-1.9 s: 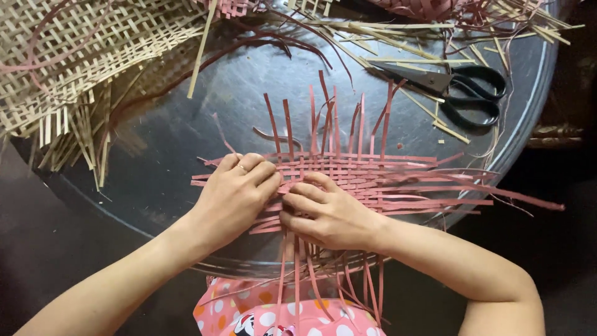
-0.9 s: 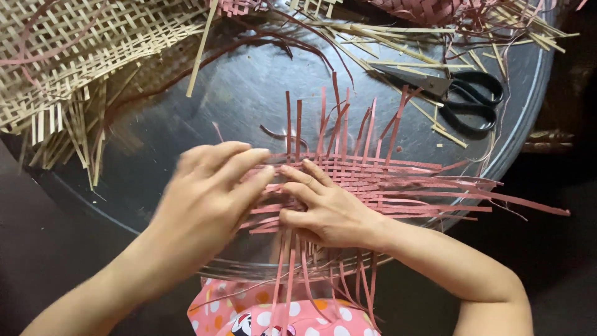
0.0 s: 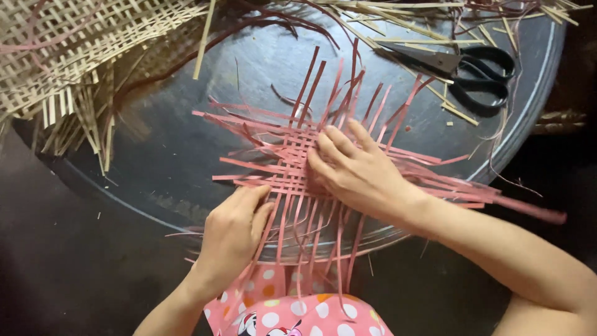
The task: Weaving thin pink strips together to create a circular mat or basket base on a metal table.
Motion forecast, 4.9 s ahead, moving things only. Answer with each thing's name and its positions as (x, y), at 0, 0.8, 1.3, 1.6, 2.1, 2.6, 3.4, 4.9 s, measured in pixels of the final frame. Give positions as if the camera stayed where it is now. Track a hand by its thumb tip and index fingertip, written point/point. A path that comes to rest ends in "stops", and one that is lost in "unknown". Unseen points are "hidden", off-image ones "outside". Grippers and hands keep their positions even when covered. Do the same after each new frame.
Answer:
pink woven mat: (328, 168) (320, 157) (320, 155) (319, 154) (320, 155) (319, 153) (318, 154) (318, 164)
left hand: (270, 204)/(270, 188) (271, 196)/(271, 184) (274, 200)/(271, 201) (277, 206)/(275, 186) (278, 205)/(277, 188) (269, 201)/(267, 182) (272, 170)/(275, 160) (277, 197)/(281, 171)
right hand: (321, 173)/(311, 150) (287, 170)/(272, 161) (290, 167)/(275, 159) (289, 165)/(277, 159) (287, 166)/(284, 162) (288, 169)/(270, 159) (289, 166)/(283, 162) (332, 208)/(350, 183)

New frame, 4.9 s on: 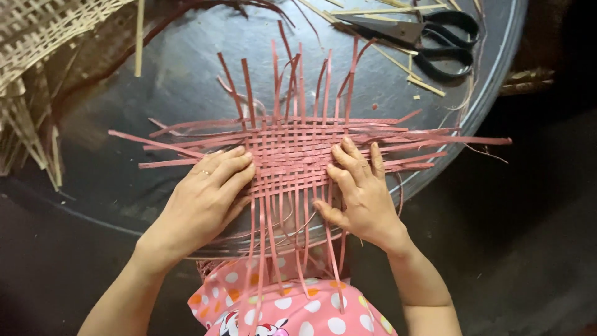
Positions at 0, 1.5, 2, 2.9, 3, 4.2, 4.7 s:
pink woven mat: (294, 157) (298, 151) (297, 155) (279, 149) (278, 148) (285, 145) (285, 145)
left hand: (255, 195)/(256, 168) (258, 191)/(260, 169) (251, 196)/(256, 172) (234, 186)/(244, 185) (231, 185)/(244, 185) (256, 185)/(247, 177) (256, 182)/(246, 179)
right hand: (313, 199)/(329, 172) (324, 232)/(310, 214) (427, 235)/(414, 247) (263, 127)/(252, 110) (259, 127)/(249, 108) (267, 129)/(258, 115) (269, 129)/(260, 117)

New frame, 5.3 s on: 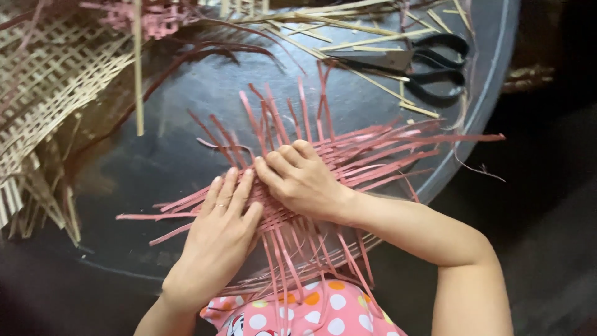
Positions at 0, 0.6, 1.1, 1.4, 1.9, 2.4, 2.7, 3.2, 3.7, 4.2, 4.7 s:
pink woven mat: (285, 185) (303, 181) (297, 179) (293, 182) stops
right hand: (265, 173)/(257, 161) (356, 181)/(356, 169) (341, 180)/(344, 175) (336, 181)/(342, 178) (330, 164)/(335, 156) (330, 167)/(329, 149) (329, 167)/(329, 148) (329, 167)/(330, 151) (329, 171)/(314, 150) (268, 182)/(267, 150) (270, 183)/(272, 154)

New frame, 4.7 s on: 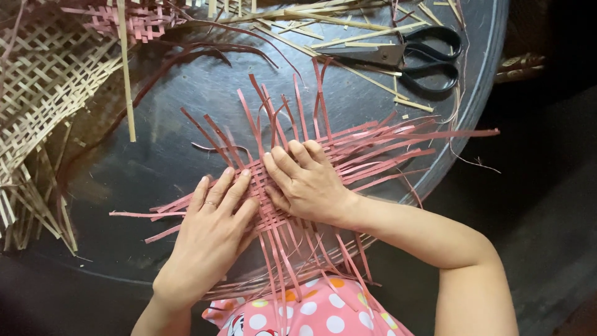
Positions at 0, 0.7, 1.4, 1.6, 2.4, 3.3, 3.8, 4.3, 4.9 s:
left hand: (260, 225)/(252, 207) (260, 226)/(250, 209) (251, 232)/(248, 186) (251, 227)/(249, 187) (254, 224)/(253, 196) (247, 217)/(253, 194) (247, 217)/(256, 195) (248, 219)/(255, 195) (251, 235)/(250, 192)
right hand: (266, 184)/(266, 155) (264, 183)/(265, 156) (298, 218)/(265, 163) (293, 220)/(264, 165) (271, 215)/(262, 166) (277, 210)/(261, 167) (292, 223)/(269, 185) (280, 225)/(267, 226) (276, 226)/(255, 228)

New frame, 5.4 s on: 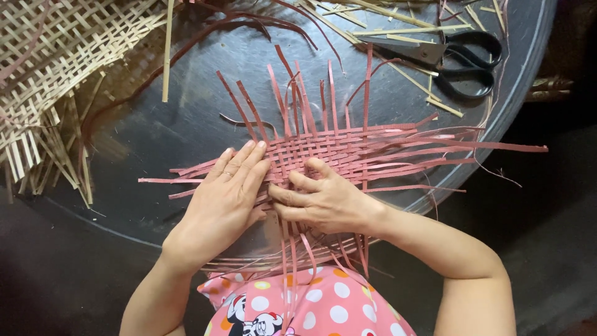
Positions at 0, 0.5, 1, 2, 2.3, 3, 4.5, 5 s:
pink woven mat: (312, 171) (315, 172) (316, 171) (299, 167) (298, 163) (305, 164) (289, 166) (293, 169)
long pink strip: (173, 58) (173, 58) (173, 58) (173, 58) (173, 58) (189, 47) (188, 179) (200, 91)
left hand: (264, 209)/(269, 163) (264, 214)/(267, 172) (264, 214)/(266, 164) (256, 210)/(261, 158) (250, 207)/(250, 167) (198, 70)/(190, 65) (203, 195)/(206, 180) (201, 86)/(209, 74)
right hand: (295, 203)/(278, 205) (295, 202)/(283, 205) (299, 203)/(285, 212) (298, 180)/(290, 160) (270, 192)/(258, 169) (271, 198)/(258, 170) (257, 149)/(239, 112) (257, 158)/(232, 111)

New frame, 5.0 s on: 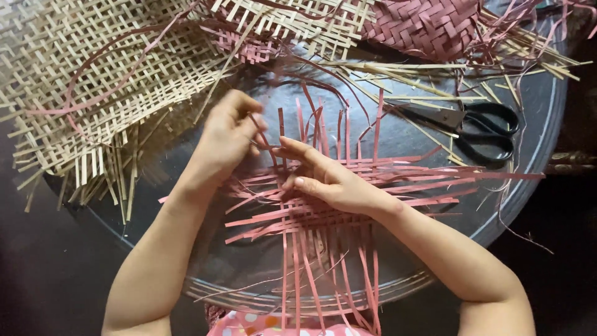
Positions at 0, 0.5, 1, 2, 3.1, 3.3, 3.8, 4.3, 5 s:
pink woven mat: (326, 196) (326, 196) (329, 196) (337, 193) (339, 194) (333, 193) (337, 195) stops
long pink strip: (255, 121) (272, 132) (283, 143) (298, 154) (308, 158) (311, 159) (299, 141) (303, 143) (305, 151)
left hand: (256, 118)/(263, 110) (256, 144)/(276, 133) (274, 150)/(291, 146) (295, 155)/(307, 158) (295, 158)/(301, 159) (294, 154)/(303, 153) (293, 143)/(297, 143) (297, 147)/(300, 145) (300, 158)/(307, 142)
right hand: (296, 182)/(279, 139) (302, 172)/(288, 142) (304, 170)/(288, 142) (316, 160)/(298, 136) (308, 152)/(302, 141) (303, 152)/(303, 139) (314, 155)/(311, 151) (315, 170)/(309, 158) (321, 169)/(314, 155)

